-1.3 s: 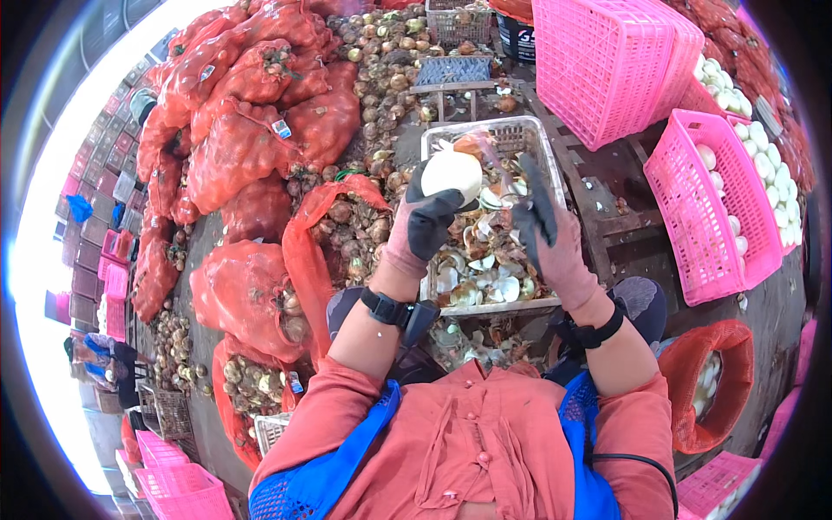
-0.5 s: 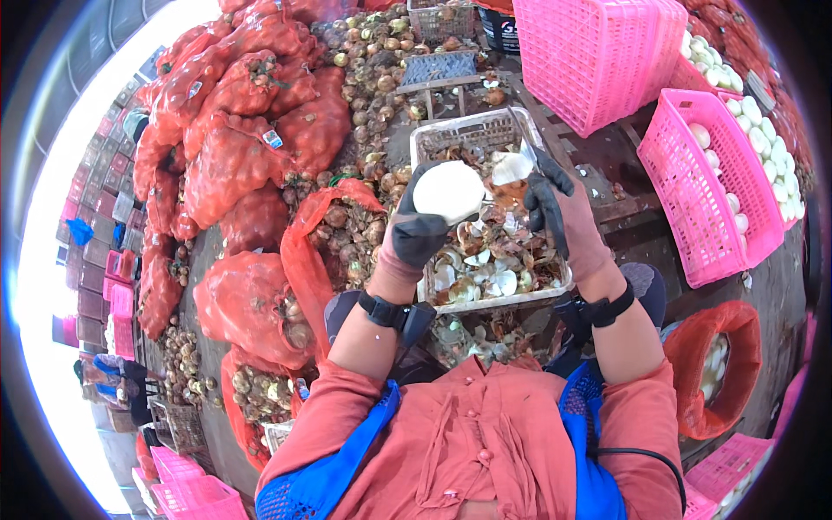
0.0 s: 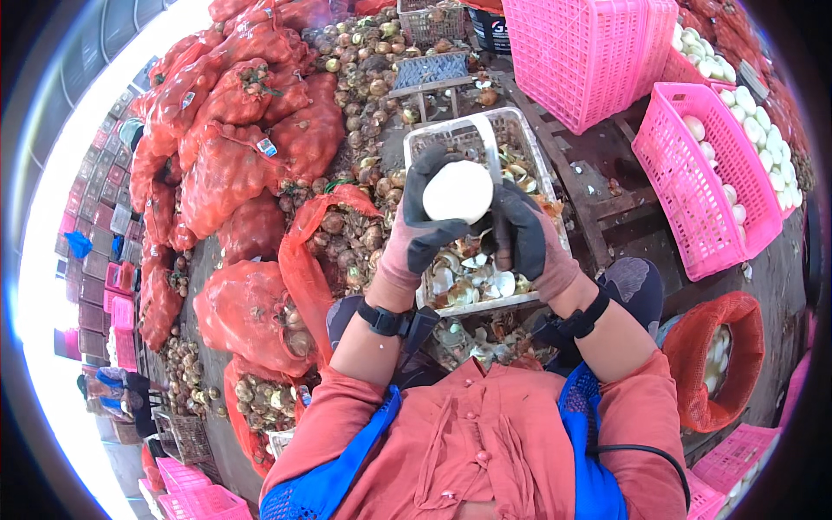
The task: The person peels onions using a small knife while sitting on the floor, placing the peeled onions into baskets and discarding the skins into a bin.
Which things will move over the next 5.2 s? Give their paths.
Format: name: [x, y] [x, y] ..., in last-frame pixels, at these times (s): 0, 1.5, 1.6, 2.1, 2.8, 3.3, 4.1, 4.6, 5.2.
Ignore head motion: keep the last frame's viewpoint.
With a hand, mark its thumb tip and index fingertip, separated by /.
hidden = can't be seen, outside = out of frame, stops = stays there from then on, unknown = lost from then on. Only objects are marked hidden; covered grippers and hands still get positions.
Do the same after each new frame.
small knife: [494, 166] [511, 148] [548, 133] [523, 163] [493, 198] [465, 217] [456, 226] [472, 214] [476, 220]
peeled white onion: [458, 192] [514, 195] [546, 186] [725, 359] hidden hidden hidden hidden hidden
large onion: hidden hidden hidden hidden hidden hidden [348, 188] [417, 179] [419, 198]
left hand: [460, 227]/[442, 151] [486, 235]/[450, 156] [443, 196]/[418, 148] [442, 178]/[437, 149] [307, 227]/[304, 215] [393, 261]/[380, 257] [318, 188]/[344, 163] [400, 191]/[410, 143] [395, 202]/[420, 163]
right hand: [502, 186]/[479, 191] [536, 196]/[500, 182] [546, 217]/[533, 169] [745, 361]/[744, 359] [490, 226]/[487, 214] [481, 249]/[480, 242] [486, 256]/[480, 237] [512, 249]/[507, 215] [503, 240]/[503, 221]

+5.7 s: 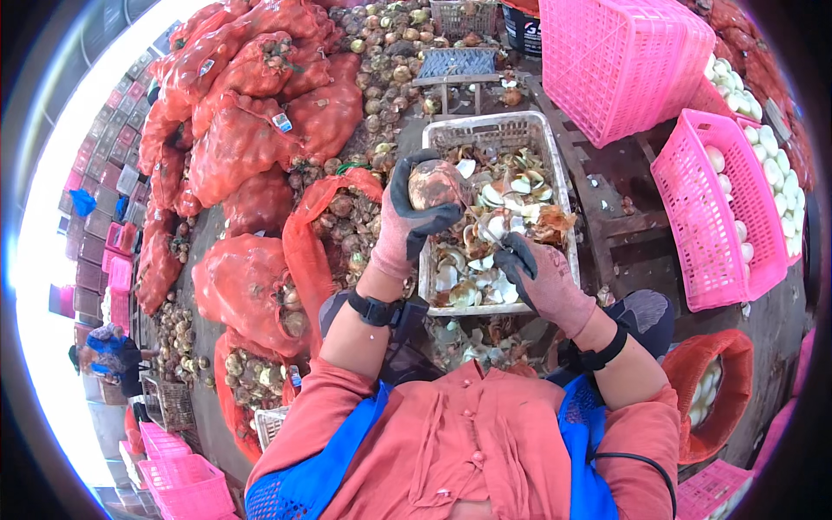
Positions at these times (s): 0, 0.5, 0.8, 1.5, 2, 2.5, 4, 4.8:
small knife: [489, 234] [494, 233] [486, 230] [482, 210] [512, 191] [525, 193] [482, 191] [519, 186]
large onion: [438, 188] [440, 203] [436, 219] [474, 229] [488, 229] [465, 188] [454, 176] [480, 196]
left hand: [457, 205]/[431, 156] [448, 226]/[444, 176] [417, 221]/[453, 193] [453, 226]/[486, 202] [474, 233]/[485, 200] [458, 205]/[463, 164] [457, 202]/[446, 155] [471, 212]/[480, 172]
right hand: [504, 267]/[506, 243] [517, 263]/[520, 229] [514, 262]/[517, 265] [508, 252]/[500, 217] [533, 232]/[525, 215] [530, 233]/[537, 186] [498, 238]/[511, 182] [517, 198]/[514, 182]

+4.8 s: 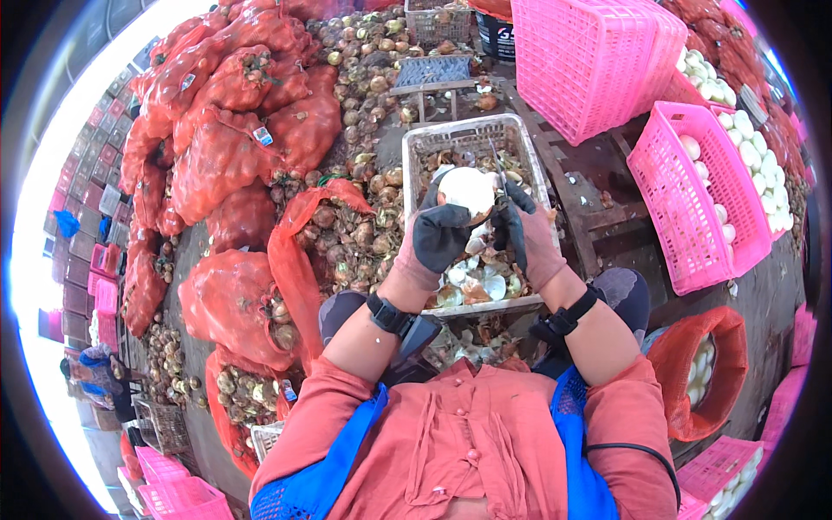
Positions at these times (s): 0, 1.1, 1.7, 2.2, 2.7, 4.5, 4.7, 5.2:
small knife: [502, 185] [482, 180] [469, 203] [455, 172] [475, 174] [472, 175] [444, 201] [451, 161]
large onion: [465, 195] [448, 182] [440, 194] [454, 204] [461, 200] [427, 176] [437, 174] [440, 179]
left hand: [457, 211]/[464, 172] [450, 193]/[454, 163] [436, 207]/[445, 167] [449, 222]/[455, 175] [450, 215]/[469, 173] [400, 175]/[433, 151] [398, 168]/[440, 149] [423, 177]/[450, 158]
right hand: [500, 196]/[497, 181] [496, 219]/[492, 201] [489, 229]/[490, 210] [487, 214]/[477, 200] [507, 208]/[491, 202] [493, 224]/[497, 178] [470, 237]/[475, 180] [469, 206]/[474, 170]

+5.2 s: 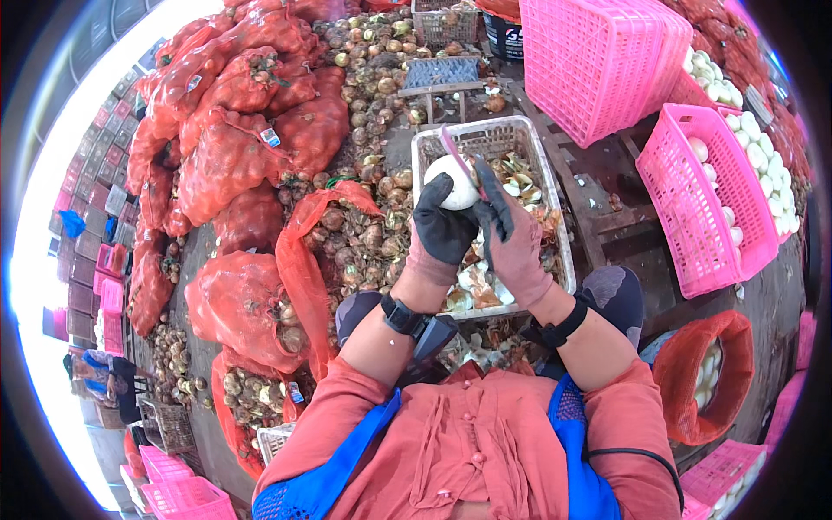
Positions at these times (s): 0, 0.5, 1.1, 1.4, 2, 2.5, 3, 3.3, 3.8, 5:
small knife: [463, 165] [487, 154] [513, 152] [471, 192] [468, 179] [505, 169] [475, 170] [475, 181] [471, 169] [481, 201]
large onion: [451, 183] [464, 179] [465, 190] [464, 184] [460, 197] [456, 207] [464, 200] [457, 191] [464, 200] [461, 197]
left hand: [435, 181]/[462, 162] [475, 194]/[463, 153] [457, 197]/[476, 168] [461, 197]/[468, 165] [459, 199]/[465, 170] [433, 219]/[471, 186] [447, 203]/[476, 176] [440, 193]/[469, 169] [449, 200]/[478, 172] [472, 213]/[460, 171]
right hand: [481, 211]/[486, 174] [504, 199]/[492, 170] [528, 198]/[515, 169] [501, 230]/[507, 179] [495, 212]/[495, 179] [518, 197]/[505, 180] [504, 227]/[501, 176] [498, 225]/[497, 176] [497, 223]/[488, 191] [508, 242]/[507, 183]

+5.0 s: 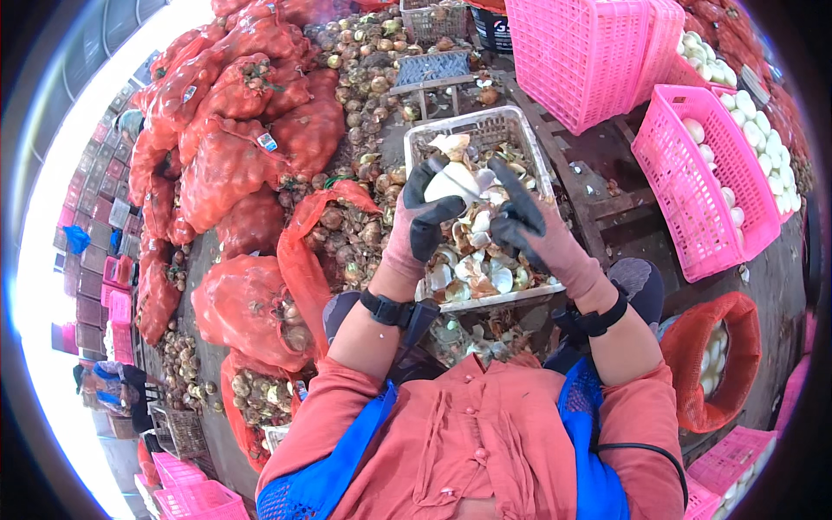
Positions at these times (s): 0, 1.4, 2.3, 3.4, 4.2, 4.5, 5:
small knife: [468, 190] [474, 179] [472, 196] [524, 164] [476, 149] [462, 163] [435, 193]
large onion: [450, 187] [462, 196] [459, 207] [447, 195] [479, 175] [477, 166] [487, 170]
left hand: [460, 202]/[448, 162] [455, 213]/[461, 166] [468, 235]/[461, 172] [424, 208]/[463, 165] [475, 174]/[478, 167] [486, 165]/[487, 159] [502, 174]/[502, 164]
right hand: [497, 230]/[493, 171] [502, 221]/[494, 179] [499, 227]/[493, 182] [527, 188]/[516, 168] [474, 201]/[470, 185] [453, 211]/[450, 197] [422, 264]/[410, 259]

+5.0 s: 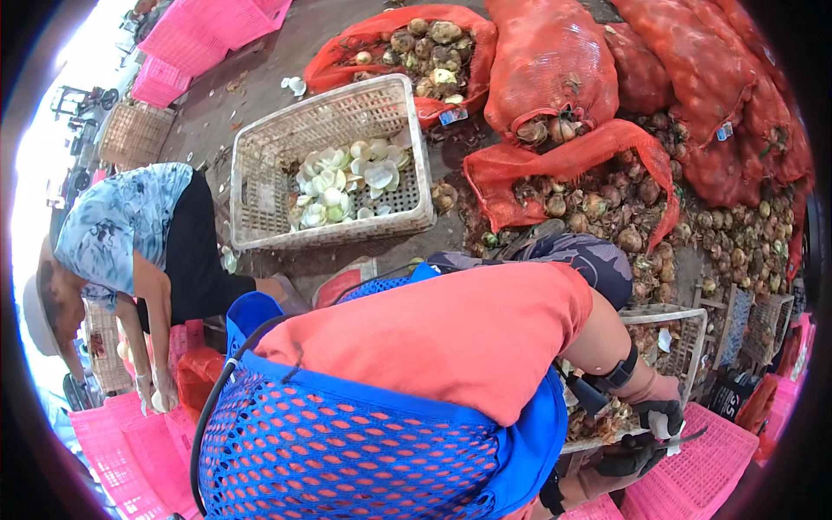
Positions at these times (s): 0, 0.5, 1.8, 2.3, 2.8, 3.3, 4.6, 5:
small knife: [684, 441] hidden [669, 422] [665, 456] [672, 419] [670, 447] [681, 435] [675, 443]
large onion: [664, 426] [697, 400] [679, 405] [676, 415] [678, 410] [666, 417] [674, 430] [668, 418]
left hand: [656, 441]/[661, 439] [699, 396]/[704, 403] [687, 392]/[687, 402] [691, 402]/[686, 419] [689, 397]/[687, 408] [680, 407]/[673, 420] [681, 421]/[681, 432] [683, 413]/[680, 419]
right hand: [639, 394]/[643, 373] [643, 432]/[643, 422] [635, 437]/[673, 446] [647, 457]/[665, 446] [632, 438]/[673, 443] [644, 454]/[662, 439] [649, 439]/[672, 450] [645, 447]/[667, 443]

